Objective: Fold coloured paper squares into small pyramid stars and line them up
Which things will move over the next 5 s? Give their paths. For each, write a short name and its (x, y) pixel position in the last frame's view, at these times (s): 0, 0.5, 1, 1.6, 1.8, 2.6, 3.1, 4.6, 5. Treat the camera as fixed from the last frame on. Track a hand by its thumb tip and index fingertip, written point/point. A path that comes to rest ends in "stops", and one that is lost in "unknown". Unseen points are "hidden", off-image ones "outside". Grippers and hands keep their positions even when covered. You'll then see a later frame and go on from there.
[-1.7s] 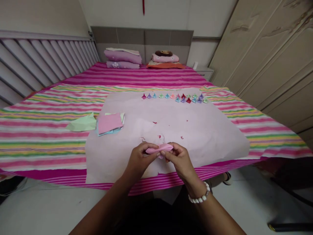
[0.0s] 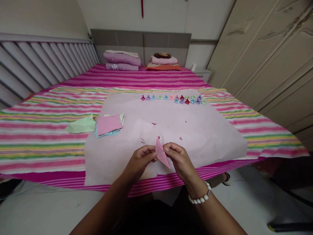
left hand: (159, 153)/(159, 150) (159, 152)/(155, 152) (159, 151)/(156, 144) (164, 159)/(163, 151) (157, 154)/(167, 148) (159, 151)/(158, 146) (158, 152)/(163, 146) (160, 152)/(161, 147) (161, 153)/(160, 153)
right hand: (164, 148)/(163, 152) (160, 152)/(161, 150) (161, 151)/(160, 149) (162, 148)/(162, 149) (163, 148)/(163, 149) (158, 154)/(160, 153) (161, 150)/(162, 154) stops

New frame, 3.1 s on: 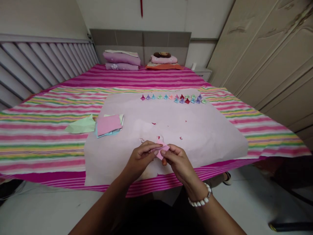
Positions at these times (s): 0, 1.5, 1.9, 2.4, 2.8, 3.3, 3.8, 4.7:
left hand: (158, 152)/(163, 146) (159, 152)/(161, 147) (160, 153)/(160, 153) (162, 152)/(161, 147) (157, 149)/(158, 145) (160, 152)/(156, 150) (163, 152)/(161, 147) (156, 155)/(165, 153)
right hand: (161, 150)/(162, 154) (162, 150)/(164, 151) (162, 151)/(164, 151) (164, 149)/(164, 148) (166, 146)/(164, 153) (163, 149)/(162, 152) (162, 151)/(160, 151) (163, 149)/(162, 148)

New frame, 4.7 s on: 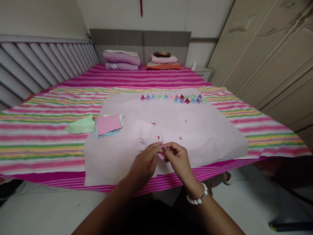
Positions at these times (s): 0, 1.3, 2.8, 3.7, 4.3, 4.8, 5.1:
pink origami paper star: (161, 153) (157, 151) (159, 148) (160, 150) (159, 146) stops
left hand: (156, 156)/(164, 153) (156, 144)/(152, 155) (158, 149)/(154, 147) (160, 150)/(158, 152) (161, 149)/(156, 143) (160, 149)/(159, 152) (156, 147)/(158, 147)
right hand: (163, 149)/(162, 149) (154, 155)/(158, 162) (160, 151)/(162, 142) (163, 151)/(163, 150) (160, 149)/(163, 146) (160, 150)/(163, 143) (162, 147)/(167, 138)

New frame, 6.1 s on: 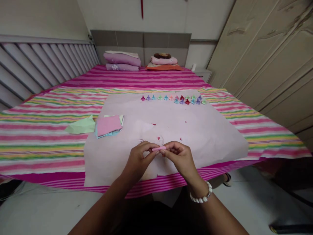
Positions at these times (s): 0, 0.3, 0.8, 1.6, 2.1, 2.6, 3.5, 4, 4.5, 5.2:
pink origami paper star: (159, 149) (159, 149) (159, 150) (160, 150) (160, 149) (156, 140) (150, 131) stops
left hand: (159, 151)/(162, 148) (159, 150)/(160, 150) (160, 152)/(163, 153) (157, 148)/(156, 151) (156, 150)/(157, 147) (155, 140)/(156, 140) (148, 132)/(150, 132) stops
right hand: (161, 151)/(163, 149) (160, 151)/(163, 145) (161, 151)/(163, 152) (163, 149)/(162, 144) (163, 145)/(163, 147) (157, 140)/(158, 136) (151, 132)/(152, 133) (153, 131)/(152, 133) (152, 132)/(153, 133) (156, 132)/(153, 132)

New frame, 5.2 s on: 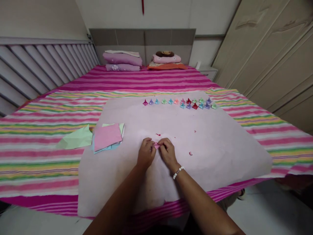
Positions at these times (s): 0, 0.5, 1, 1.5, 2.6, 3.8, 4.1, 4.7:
pink origami paper star: (156, 146) (156, 145) (155, 143) (176, 107) stops
left hand: (152, 147)/(156, 144) (153, 146)/(157, 145) (154, 145)/(155, 139) (152, 145)/(149, 136) (153, 145)/(150, 138) (121, 139)/(119, 135) (116, 143)/(112, 135) (112, 141)/(111, 136)
right hand: (161, 145)/(158, 146) (160, 146)/(156, 145) (162, 145)/(160, 148) (180, 110)/(177, 111) (176, 107)/(176, 105) (153, 142)/(150, 141) stops

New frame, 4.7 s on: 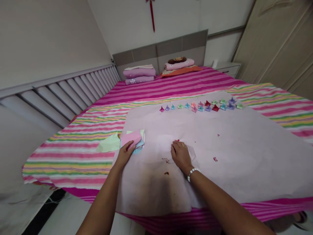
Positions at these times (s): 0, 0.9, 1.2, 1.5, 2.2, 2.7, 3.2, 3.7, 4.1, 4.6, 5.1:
light green paper: (110, 144) (110, 144) (110, 144) (109, 143) (140, 146) (144, 162) (116, 162) (101, 136) (102, 132) stops
left hand: (136, 145)/(134, 141) (134, 148)/(134, 144) (103, 141)/(100, 141) (104, 142)/(102, 146) (134, 153)/(129, 146) (146, 169)/(139, 156) (108, 154)/(117, 162) (104, 141)/(104, 139) (139, 151)/(133, 141) (133, 145)/(132, 144) (122, 140)/(119, 136)
right hand: (173, 147)/(170, 147) (173, 147)/(170, 147) (173, 147)/(170, 147) (173, 147)/(170, 147) (149, 152)/(149, 141) (145, 159)/(142, 160) (138, 169)/(135, 169) (162, 153)/(160, 156) (167, 154)/(164, 154) stops

